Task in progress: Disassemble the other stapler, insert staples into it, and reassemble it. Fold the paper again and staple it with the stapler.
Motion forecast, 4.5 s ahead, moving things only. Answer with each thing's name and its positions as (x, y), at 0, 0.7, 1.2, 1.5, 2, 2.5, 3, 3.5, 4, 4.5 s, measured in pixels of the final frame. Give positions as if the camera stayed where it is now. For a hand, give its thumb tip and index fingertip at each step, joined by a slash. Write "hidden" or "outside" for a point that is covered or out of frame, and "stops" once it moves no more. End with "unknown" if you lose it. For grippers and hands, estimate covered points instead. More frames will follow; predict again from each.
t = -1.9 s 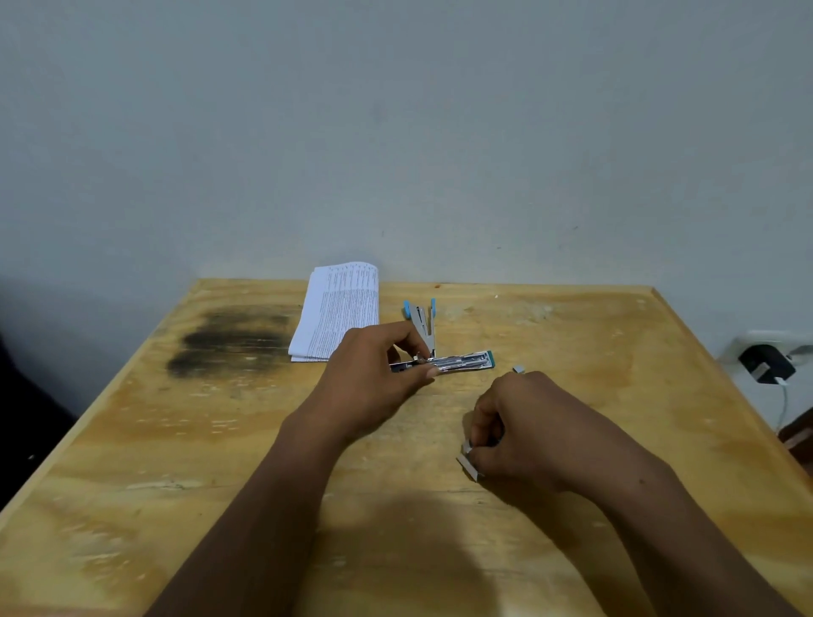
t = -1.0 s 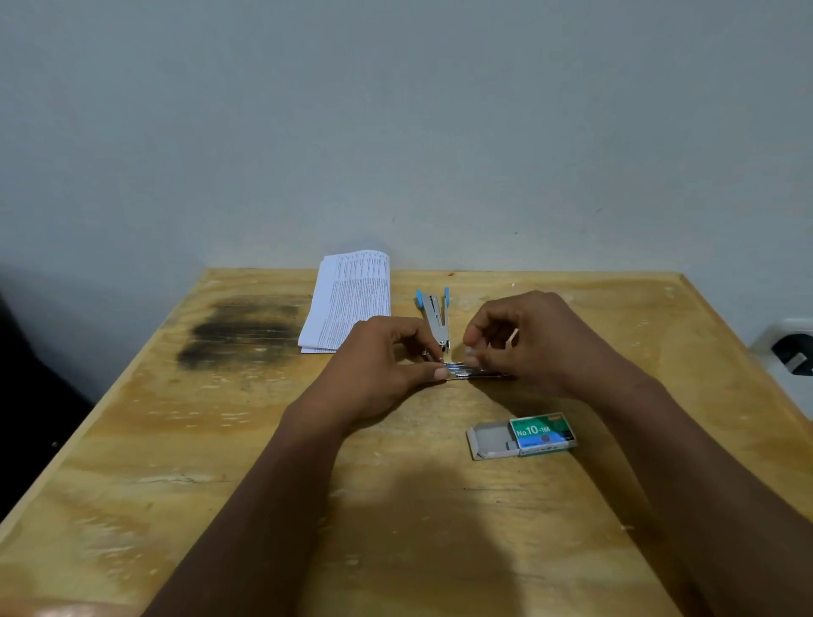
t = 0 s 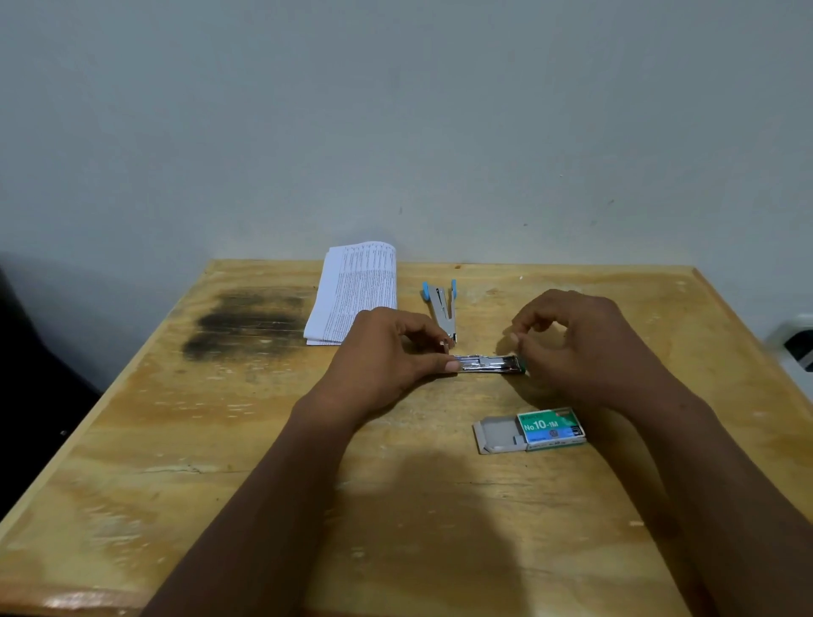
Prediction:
green-tipped metal stapler: (473, 364) (475, 364) (473, 365) (469, 337) (473, 319) (466, 300) (551, 288) (547, 315) (548, 319) (563, 349)
folded printed paper: (353, 291) (353, 291) (353, 291) (353, 291) (353, 291) (353, 291) (371, 304) (473, 291) (458, 312) (461, 339)
left hand: (459, 365)/(451, 346) (469, 362)/(462, 337) (475, 367)/(473, 342) (462, 352)/(459, 331) (455, 296)/(450, 310) (415, 261)/(406, 292) (355, 302)/(336, 305) (449, 303)/(421, 296) (440, 309)/(438, 281) (421, 314)/(443, 322)
right hand: (512, 341)/(510, 341) (508, 351)/(486, 358) (487, 359)/(469, 357) (486, 334)/(484, 321) (489, 314)/(486, 302) (506, 274)/(486, 285) (582, 251)/(546, 273) (498, 277)/(499, 277) (492, 300)/(489, 290) (521, 321)/(501, 319)

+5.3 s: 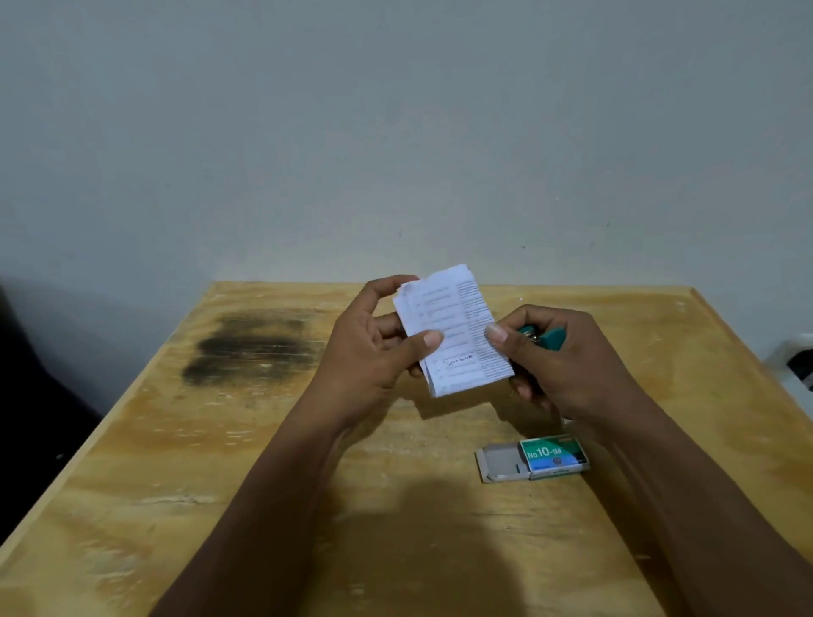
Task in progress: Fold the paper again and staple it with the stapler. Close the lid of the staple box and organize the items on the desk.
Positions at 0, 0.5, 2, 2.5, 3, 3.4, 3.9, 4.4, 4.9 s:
green-tipped metal stapler: (544, 343) (549, 346) (549, 371) (509, 368) (519, 382) (524, 342) (512, 306) (504, 326) (504, 326)
folded printed paper: (452, 331) (473, 344) (426, 272) (461, 288) (493, 308) (422, 286) (378, 319) (379, 322) (382, 326)
left hand: (437, 334)/(414, 289) (460, 350)/(470, 328) (416, 311)/(424, 301) (436, 327)/(444, 315) (447, 330)/(442, 352) (394, 309)/(395, 327) (362, 331)/(346, 315) (367, 345)/(388, 326) (513, 494)/(502, 427)
right hand: (491, 324)/(487, 341) (504, 303)/(497, 334) (518, 321)/(514, 337) (484, 316)/(465, 347) (481, 334)/(465, 330) (501, 325)/(496, 326) (501, 299)/(516, 296) (512, 323)/(517, 308) (538, 399)/(530, 369)

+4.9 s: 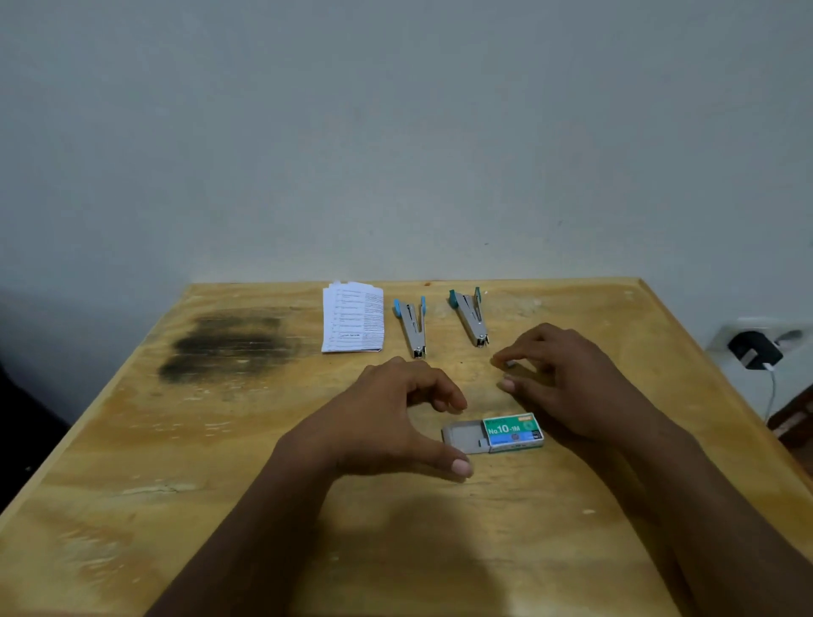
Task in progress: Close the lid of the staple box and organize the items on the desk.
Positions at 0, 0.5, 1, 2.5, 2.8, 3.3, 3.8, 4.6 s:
green-tipped metal stapler: (470, 317) (470, 317) (470, 317) (470, 317) (470, 317) (467, 315) (496, 310) (496, 314)
folded printed paper: (353, 317) (353, 317) (353, 317) (353, 317) (353, 317) (353, 312) (320, 312) (314, 299)
green and blue staple box: (494, 434) (482, 436) (476, 425) (475, 412) (470, 411) (458, 411) stops
blue-tipped metal stapler: (412, 326) (412, 326) (412, 326) (412, 326) (412, 326) (412, 326) (412, 326) (402, 304)
left hand: (474, 463)/(466, 406) (454, 443)/(444, 410) (439, 431)/(441, 419) (453, 417)/(459, 392) (453, 421)/(452, 385) (388, 347)/(383, 315) (349, 342)/(349, 320) (345, 328)/(341, 301)
right hand: (500, 381)/(493, 354) (490, 367)/(478, 353) (484, 440)/(473, 402) (473, 427)/(466, 391) (466, 427)/(460, 389) (476, 322)/(473, 304) (499, 317)/(502, 312) (387, 308)/(410, 286)

